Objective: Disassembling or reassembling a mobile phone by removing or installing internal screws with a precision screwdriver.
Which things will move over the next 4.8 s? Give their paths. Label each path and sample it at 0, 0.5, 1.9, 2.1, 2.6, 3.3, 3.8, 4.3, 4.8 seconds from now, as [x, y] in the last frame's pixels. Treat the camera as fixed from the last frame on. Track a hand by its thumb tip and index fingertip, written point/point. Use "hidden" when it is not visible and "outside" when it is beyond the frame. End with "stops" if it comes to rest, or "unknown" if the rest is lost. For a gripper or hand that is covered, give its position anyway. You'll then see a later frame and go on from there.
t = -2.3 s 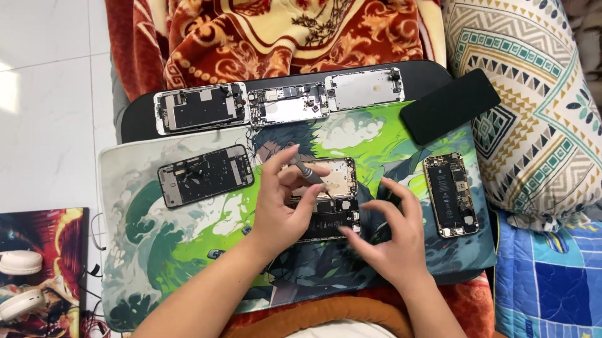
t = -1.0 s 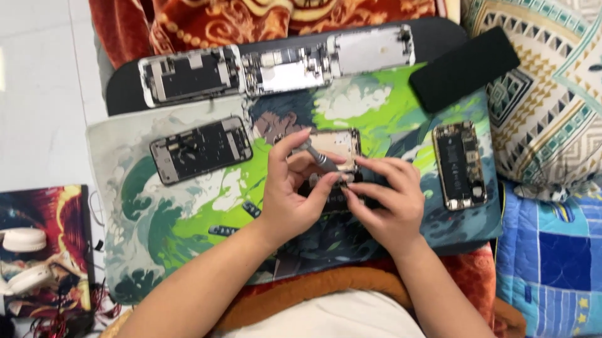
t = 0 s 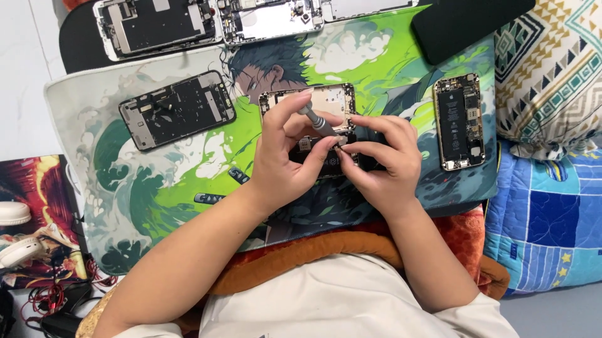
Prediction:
gray precision screwdriver: [318, 122] [319, 121] [351, 162] [353, 162] [355, 170] [359, 183] stops
left hand: [335, 140]/[306, 92] [334, 141]/[308, 95] [352, 168]/[364, 147] [354, 169]/[365, 149] [353, 173]/[375, 163] [350, 200]/[384, 200] [350, 197]/[384, 196] stops
right hand: [340, 146]/[345, 150] [340, 145]/[344, 149] [342, 168]/[364, 147] [339, 169]/[363, 148] [339, 171]/[364, 155] [381, 194]/[361, 177] [370, 184]/[356, 157] [383, 177]/[360, 174] [370, 181]/[350, 170]

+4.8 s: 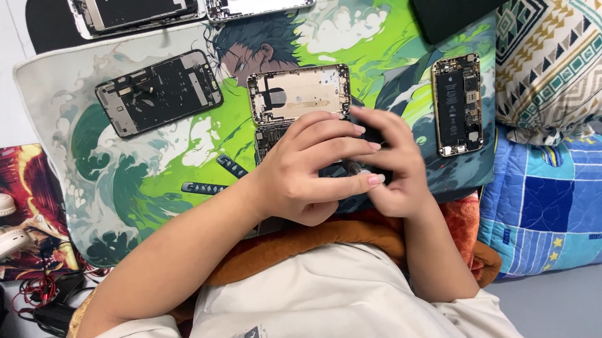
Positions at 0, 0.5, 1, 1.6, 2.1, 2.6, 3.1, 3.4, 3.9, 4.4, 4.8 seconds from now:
gray precision screwdriver: [354, 168] [362, 164] [294, 85] [300, 82] [303, 94] [325, 114] [332, 121] [332, 120] [292, 99] [332, 121] [332, 121]
left hand: [343, 182]/[381, 182] [356, 173]/[381, 169] [300, 97]/[286, 61] [306, 94]/[298, 59] [314, 109]/[294, 69] [332, 128]/[319, 88] [336, 132]/[325, 93] [336, 132]/[328, 93] [302, 111]/[284, 74] [339, 134]/[331, 98] [340, 134]/[333, 98]
right hand: [366, 168]/[345, 157] [397, 156]/[384, 167] [331, 174]/[365, 148] [332, 164]/[359, 149] [342, 149]/[354, 131] [349, 144]/[351, 139] [349, 144]/[351, 145] [349, 144]/[350, 142] [338, 154]/[346, 130] [345, 146]/[347, 145] [345, 146]/[347, 145]

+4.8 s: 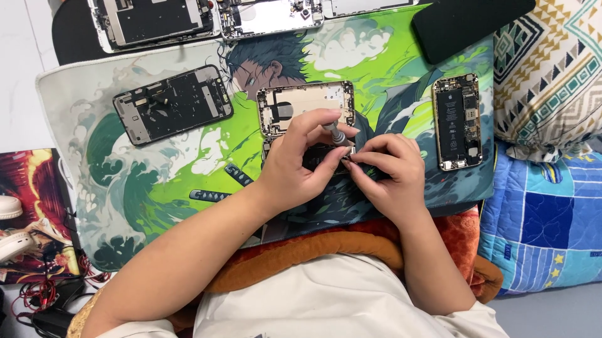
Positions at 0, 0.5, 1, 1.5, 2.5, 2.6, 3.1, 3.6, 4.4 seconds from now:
gray precision screwdriver: [337, 135] [317, 126] [302, 130] hidden hidden hidden hidden hidden [298, 100]
left hand: [344, 147]/[338, 114] [326, 136]/[322, 111] [310, 138]/[306, 119] [317, 144]/[324, 122] [320, 138]/[335, 129] [333, 147]/[330, 122] [326, 140]/[331, 127] [332, 148]/[325, 118] [304, 111]/[289, 73]
right hand: [348, 159]/[350, 158] [337, 173]/[350, 143] [334, 173]/[344, 140] stops

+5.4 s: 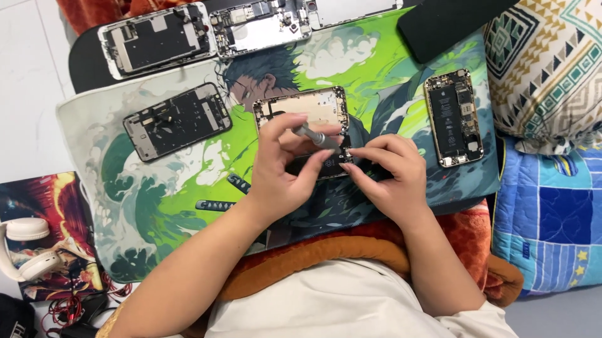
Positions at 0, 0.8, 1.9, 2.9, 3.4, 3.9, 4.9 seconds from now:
gray precision screwdriver: [316, 137] [321, 140] [329, 142] [329, 138] [338, 148] [348, 157] [348, 158]
left hand: [330, 153]/[304, 118] [331, 154]/[310, 121] [337, 152]/[327, 124] [332, 148]/[328, 120] [337, 167]/[364, 153] [321, 176]/[365, 159] [319, 176]/[364, 163]
right hand: [346, 160]/[351, 149] [350, 159]/[350, 157] [334, 180]/[364, 145] [333, 180]/[351, 145] [338, 178]/[351, 142] [358, 185]/[352, 136] [357, 184]/[341, 145]

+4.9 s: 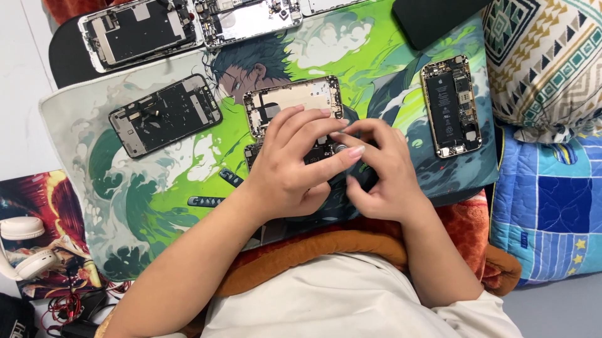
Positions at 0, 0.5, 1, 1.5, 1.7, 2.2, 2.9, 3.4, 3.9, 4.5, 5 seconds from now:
gray precision screwdriver: [340, 149] [340, 147] [340, 148] [310, 125] [297, 116] [286, 106] [290, 121] [286, 118] [289, 118] [295, 123] [295, 124]
left hand: [312, 169]/[357, 154] [313, 169]/[354, 153] [322, 166]/[358, 150] [328, 148]/[342, 144] [304, 124]/[299, 110] [293, 112]/[278, 93] [295, 132]/[258, 96] [291, 129]/[256, 91] [293, 130]/[263, 92] [298, 133]/[277, 101] [299, 134]/[278, 101]
right hand: [352, 177]/[335, 137] [362, 167]/[344, 141] [363, 170]/[341, 142] [386, 177]/[381, 158] [404, 230]/[412, 207] [404, 245]/[411, 227] [325, 139]/[326, 126] [329, 138]/[328, 133] [329, 138]/[328, 133] [322, 147]/[325, 129] [329, 142]/[328, 139]

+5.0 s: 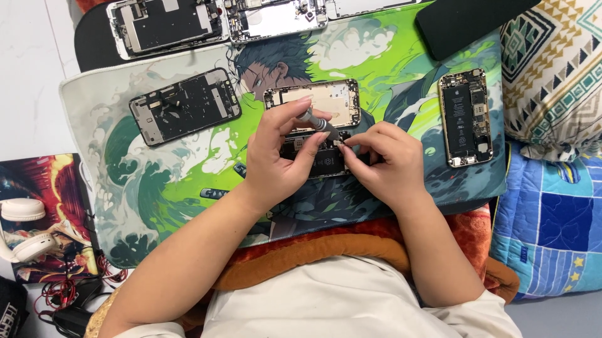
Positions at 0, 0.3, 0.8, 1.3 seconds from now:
gray precision screwdriver: [320, 123] [320, 122] [324, 130] [347, 146]
left hand: [321, 133]/[306, 100] [322, 133]/[307, 100] [327, 141]/[315, 111] [348, 154]/[357, 134]
right hand: [346, 144]/[346, 141] [347, 142]/[346, 140] [343, 167]/[361, 141] [341, 169]/[359, 152]

